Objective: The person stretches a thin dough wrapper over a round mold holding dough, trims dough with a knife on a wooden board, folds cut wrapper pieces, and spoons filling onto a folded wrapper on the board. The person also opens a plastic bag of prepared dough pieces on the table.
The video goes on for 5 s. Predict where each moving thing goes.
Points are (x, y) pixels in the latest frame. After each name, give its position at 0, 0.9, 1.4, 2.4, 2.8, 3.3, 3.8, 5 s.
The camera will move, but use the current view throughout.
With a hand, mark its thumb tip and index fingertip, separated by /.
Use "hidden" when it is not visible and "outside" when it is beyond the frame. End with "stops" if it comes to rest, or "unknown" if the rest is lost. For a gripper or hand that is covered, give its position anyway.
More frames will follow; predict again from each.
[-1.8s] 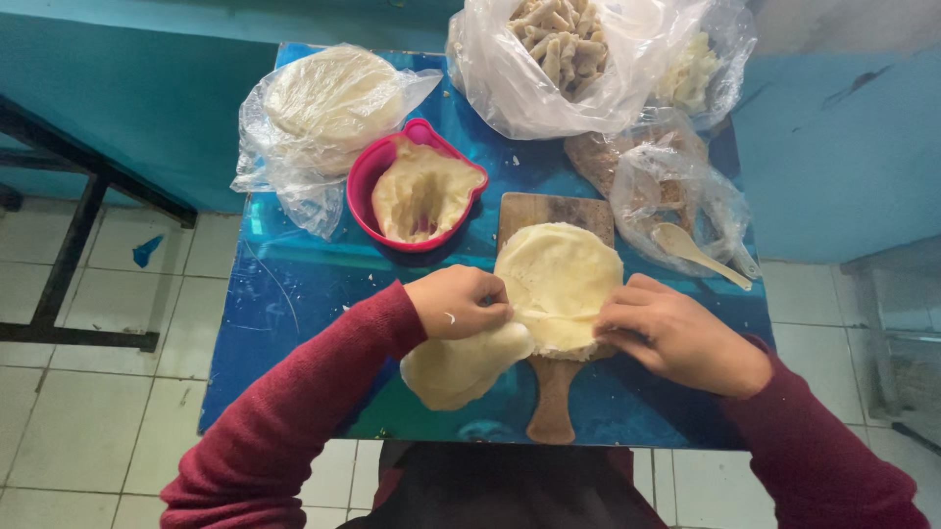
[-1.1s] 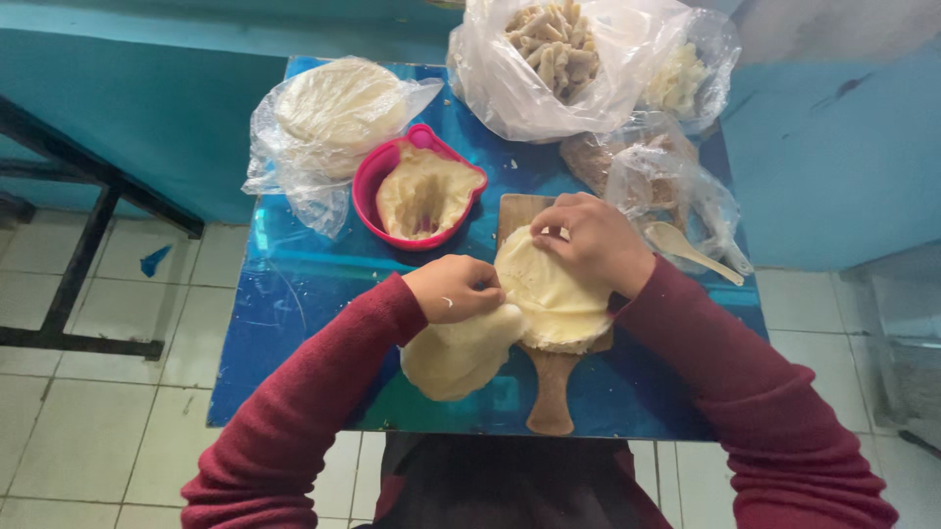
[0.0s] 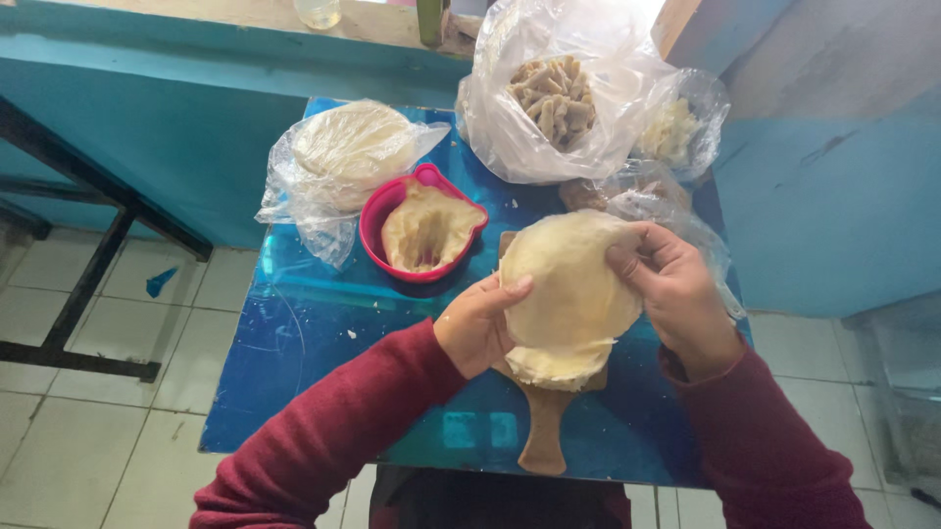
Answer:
thin round dough wrapper bunch: (570, 279) (531, 262) (530, 275) (412, 216) (426, 224) (468, 216) (511, 241) (425, 202)
thin round dough wrapper: hidden hidden (558, 308) (560, 274) (534, 287) (514, 272) stops
left hand: (518, 269)/(559, 260) (516, 315)/(539, 243) (514, 314)/(554, 271) (384, 223)/(412, 181) (402, 225)/(431, 195) (442, 235)/(465, 197) (496, 275)/(517, 213) (375, 209)/(390, 160)
right hand: (613, 249)/(608, 230) (558, 274)/(557, 269) (552, 282)/(558, 269) (590, 245)/(575, 242) (549, 258)/(551, 246) (550, 229)/(562, 202) (540, 247)/(542, 236) (659, 160)/(678, 167)

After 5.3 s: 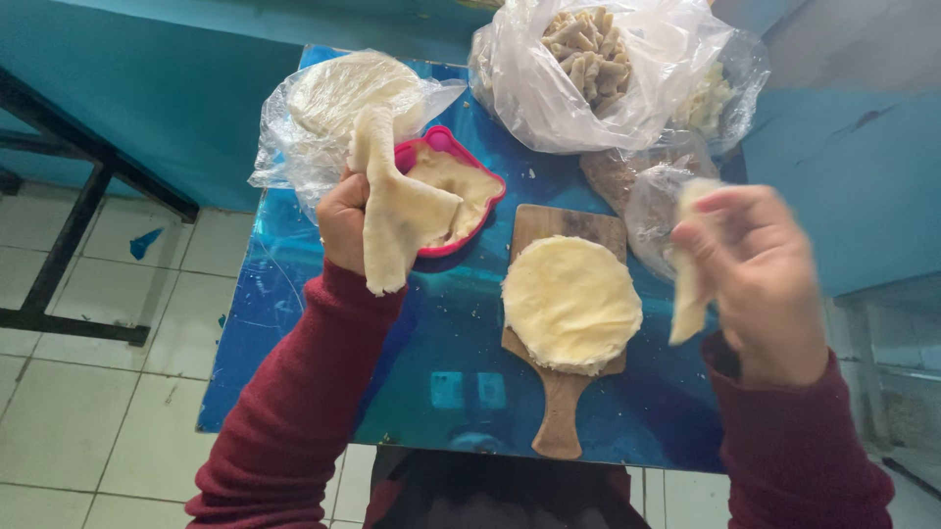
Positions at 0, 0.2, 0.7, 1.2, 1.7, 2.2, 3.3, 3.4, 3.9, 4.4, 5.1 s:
thin round dough wrapper bunch: (397, 206) (403, 208) (424, 213) (537, 241) (553, 253) (561, 264) (503, 300) (480, 298) (274, 339) (291, 326) (353, 310)
thin round dough wrapper: (692, 264) (554, 310) (563, 295) (558, 323) (558, 323) (558, 323) (558, 323) (558, 323) (558, 323) hidden hidden
thin round dough wrapper: hidden hidden hidden hidden hidden hidden (598, 299) (611, 292) (603, 306) (543, 305) (560, 305)
left hand: (384, 186)/(395, 152) (387, 197)/(402, 160) (407, 202)/(427, 156) (505, 260)/(528, 208) (537, 295)/(534, 209) (530, 269)/(538, 225) (450, 251)/(465, 257) (418, 250)/(437, 257) (236, 274)/(257, 275) (253, 270)/(272, 270) (326, 253)/(344, 255)
right hand: (691, 230)/(708, 204) (606, 279)/(602, 236) (588, 243)/(578, 213) (581, 274)/(595, 256) (570, 287)/(566, 269) (613, 229)/(572, 235) (644, 247)/(630, 254) (666, 248)/(648, 254) (602, 257)/(586, 274) (562, 282)/(558, 262) (577, 276)/(587, 253)

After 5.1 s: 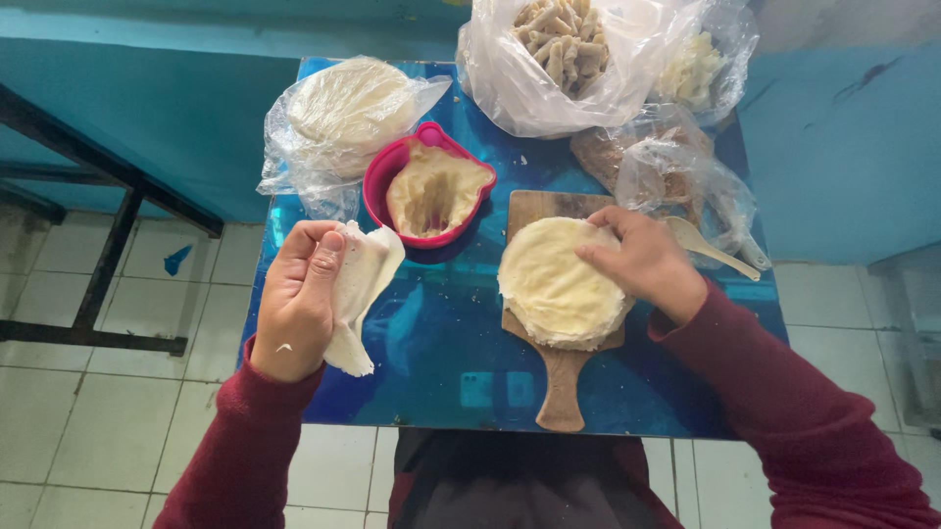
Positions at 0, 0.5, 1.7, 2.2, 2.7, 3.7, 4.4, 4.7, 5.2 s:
thin round dough wrapper bunch: (360, 291) (472, 265) (584, 294) (583, 286) (583, 286) hidden hidden hidden hidden
stack of dough wrappers: (565, 285) (565, 285) (565, 285) (565, 285) (565, 285) (565, 285) (565, 285) (565, 285) (566, 262)
kitchen knife: hidden hidden hidden hidden hidden hidden (865, 224) (846, 263) (664, 287)
left hand: (332, 240)/(350, 242) (475, 216)/(484, 203) (562, 239)/(555, 231) (563, 242)/(542, 227) (565, 254)/(555, 222) (597, 345)/(592, 305) (588, 265)/(580, 223) (592, 279)/(600, 236) (555, 234)/(564, 173)
right hand: (582, 251)/(592, 228) (601, 248)/(612, 222) (605, 275)/(603, 234) (601, 322)/(604, 284) (587, 345)/(580, 329) (756, 269)/(770, 228) (849, 274)/(867, 251) (813, 343)/(824, 310) (681, 349)/(677, 323)

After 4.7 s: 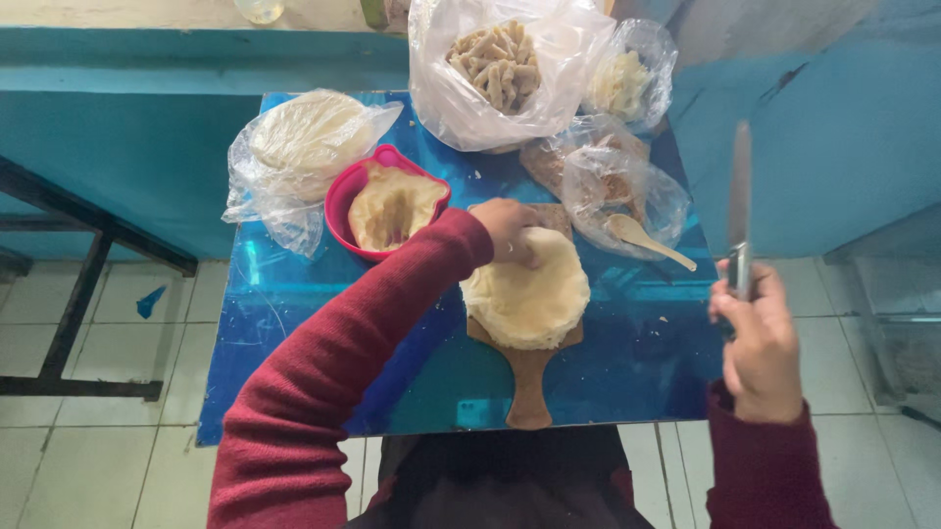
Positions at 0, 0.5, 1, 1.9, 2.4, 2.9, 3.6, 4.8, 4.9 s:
stack of dough wrappers: (526, 288) (518, 260) (523, 255) stops
kitchen knife: (740, 228) (589, 262) (515, 252) (518, 251) (525, 267) (542, 305) (641, 401) (549, 264) (573, 259)
left hand: (536, 267)/(543, 229) (495, 226)/(496, 170) (467, 264)/(512, 221) (465, 264)/(508, 229) (493, 239)/(521, 230) (464, 267)/(520, 234) (484, 286)/(480, 240) (470, 251)/(457, 217) (465, 243)/(459, 207)
right hand: (722, 300)/(729, 271) (608, 315)/(605, 294) (530, 281)/(531, 249) (529, 277)/(539, 251) (541, 302)/(550, 275) (568, 359)/(575, 332) (678, 448)/(679, 412) (575, 314)/(580, 276) (585, 305)/(591, 281)

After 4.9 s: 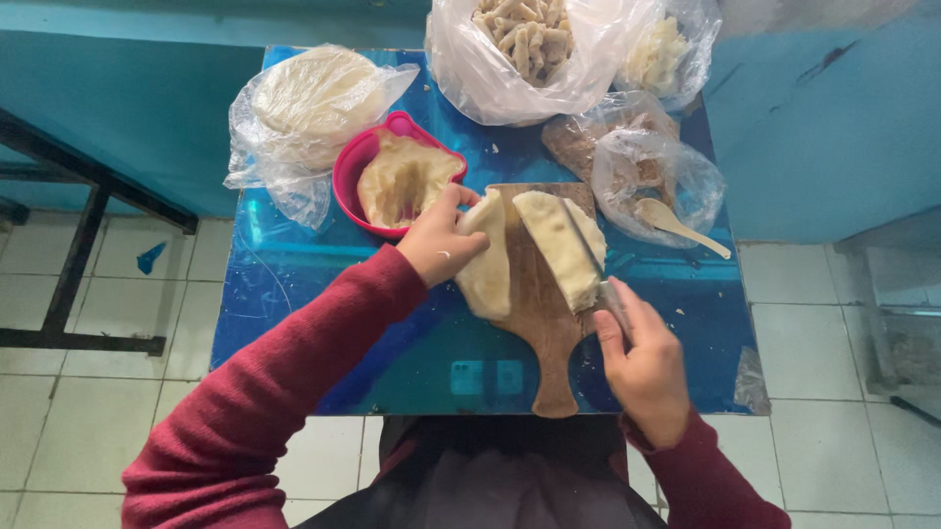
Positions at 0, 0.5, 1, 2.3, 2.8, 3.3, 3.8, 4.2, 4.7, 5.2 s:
stack of dough wrappers: (562, 247) (562, 247) (567, 246) (626, 234) (542, 233) (557, 234) stops
half-round stack of dough wrappers: (487, 257) (558, 299) (568, 238) (627, 227) (542, 228) (551, 231) stops
kitchen knife: (594, 264) (627, 223) (632, 215) (686, 248) (656, 249) (654, 254) (575, 273) (531, 263) (535, 262) (536, 236)
wooden paddle cutting board: (544, 284) (544, 284) (544, 284) (544, 284) (522, 274) stops
left hand: (484, 240)/(479, 200) (539, 320)/(580, 263) (557, 213)/(580, 154) (605, 233)/(598, 205) (528, 255)/(493, 202) (539, 276)/(557, 179) (534, 264)/(519, 177) (470, 263)/(544, 220) (475, 260)/(536, 241) (490, 249)/(534, 233)
right hand: (602, 312)/(610, 288) (591, 303)/(617, 288) (593, 258)/(616, 269) (652, 285)/(652, 295) (624, 293)/(619, 294) (622, 291)/(624, 299) (583, 311)/(591, 283) (543, 307)/(547, 262) (541, 311)/(548, 260) (540, 281)/(547, 221)

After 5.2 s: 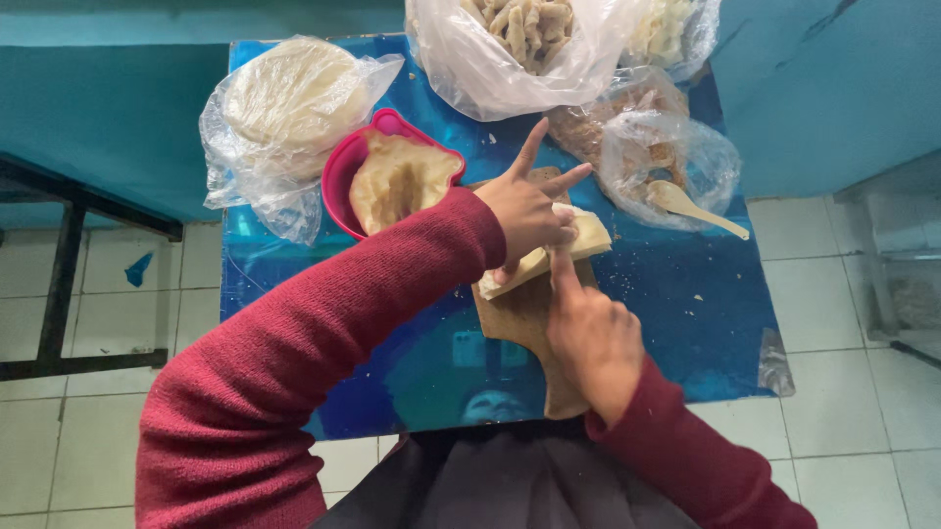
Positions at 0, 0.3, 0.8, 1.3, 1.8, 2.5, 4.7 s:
quarter wedge of dough wrappers: hidden hidden hidden (530, 278) (533, 249) (393, 145) hidden
kitchen knife: (556, 250) (562, 276) (558, 274) (607, 356) (783, 201) (745, 218) (741, 216)
large plastic bag of folded dough pieces: (518, 46) (518, 46) (518, 46) (518, 46) (518, 46) (518, 46) outside
left hand: (507, 263)/(551, 244) (552, 241)/(553, 243) (555, 242)/(553, 240) (561, 240)/(582, 228) (554, 265)/(500, 229) (396, 165)/(380, 122) unknown
right hand: (563, 295)/(567, 234) (576, 327)/(576, 275) (575, 327)/(576, 278) (637, 415)/(636, 377) (790, 244)/(812, 221) (720, 229)/(753, 197) outside

